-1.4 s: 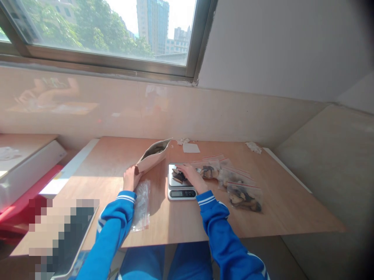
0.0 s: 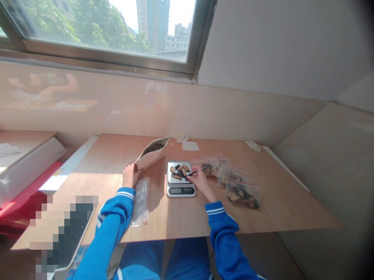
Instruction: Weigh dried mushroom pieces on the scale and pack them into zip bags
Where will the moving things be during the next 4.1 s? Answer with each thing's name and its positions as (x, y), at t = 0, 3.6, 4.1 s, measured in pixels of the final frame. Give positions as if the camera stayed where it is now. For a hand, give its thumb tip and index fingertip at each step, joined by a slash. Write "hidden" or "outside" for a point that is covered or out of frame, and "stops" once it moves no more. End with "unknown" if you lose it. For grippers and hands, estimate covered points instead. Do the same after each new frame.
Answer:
dark dried mushroom piece: hidden (185, 164) (195, 179)
right hand: (187, 176)/(192, 169) (182, 160)/(175, 159) (193, 177)/(193, 174)

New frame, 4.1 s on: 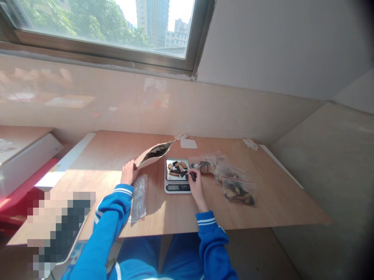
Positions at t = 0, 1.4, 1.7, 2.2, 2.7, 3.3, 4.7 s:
right hand: (191, 175)/(191, 171) (202, 175)/(197, 175) (198, 170)/(196, 174) (192, 172)/(188, 170) (189, 176)/(189, 174) (183, 174)/(183, 174) (177, 151)/(169, 151)

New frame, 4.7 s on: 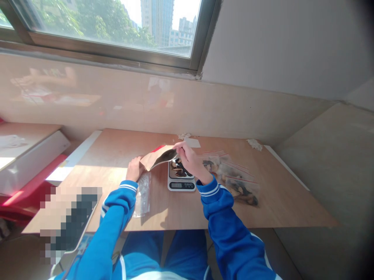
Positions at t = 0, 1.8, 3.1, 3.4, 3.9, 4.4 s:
brown kraft paper pouch: (158, 157) (158, 160) (153, 149) (149, 142) (152, 145) (159, 155)
left hand: (141, 165)/(144, 158) (141, 165)/(144, 158) (141, 163)/(139, 161) (142, 161)/(139, 161) (139, 164)/(138, 156) (136, 167)/(138, 168)

